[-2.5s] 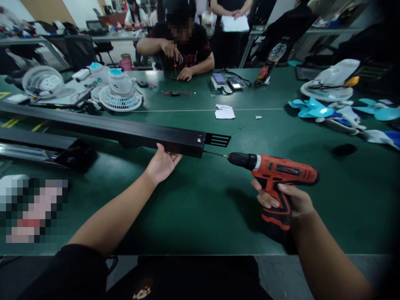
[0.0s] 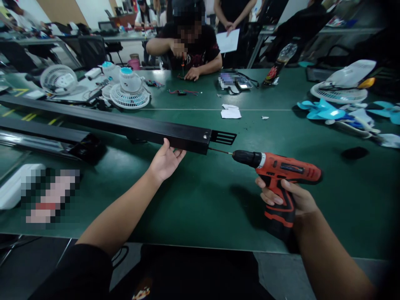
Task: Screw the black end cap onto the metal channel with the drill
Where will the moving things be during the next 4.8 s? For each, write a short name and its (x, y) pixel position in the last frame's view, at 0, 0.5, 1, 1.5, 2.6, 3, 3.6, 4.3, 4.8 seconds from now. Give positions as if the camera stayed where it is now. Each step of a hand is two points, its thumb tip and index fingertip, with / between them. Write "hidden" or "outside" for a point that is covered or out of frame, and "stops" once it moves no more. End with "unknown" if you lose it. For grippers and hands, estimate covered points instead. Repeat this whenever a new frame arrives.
orange and black cordless drill: (279, 175) (283, 174) (288, 170) (283, 171) (280, 172) stops
left hand: (168, 134)/(175, 135) (170, 135)/(168, 146) (167, 136)/(169, 143) (170, 135)/(173, 139) (166, 135)/(174, 138) stops
right hand: (278, 182)/(264, 181) (282, 181)/(265, 180) (289, 176)/(271, 167) (285, 178)/(266, 169) (280, 178)/(265, 169) (280, 179)/(267, 169) (279, 178)/(264, 168) stops

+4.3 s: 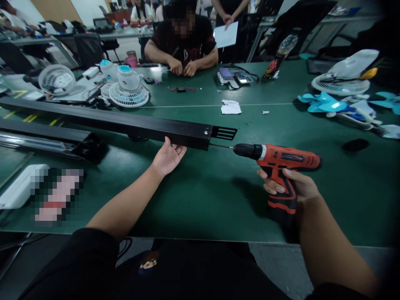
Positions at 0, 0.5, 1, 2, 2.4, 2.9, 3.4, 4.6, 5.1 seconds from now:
right hand: (279, 170)/(266, 161) (279, 172)/(265, 163) (280, 172)/(266, 166) (279, 172)/(264, 165) (279, 172)/(266, 168) (279, 172)/(265, 165) (274, 173)/(265, 170) (275, 172)/(264, 173) (274, 173)/(266, 173)

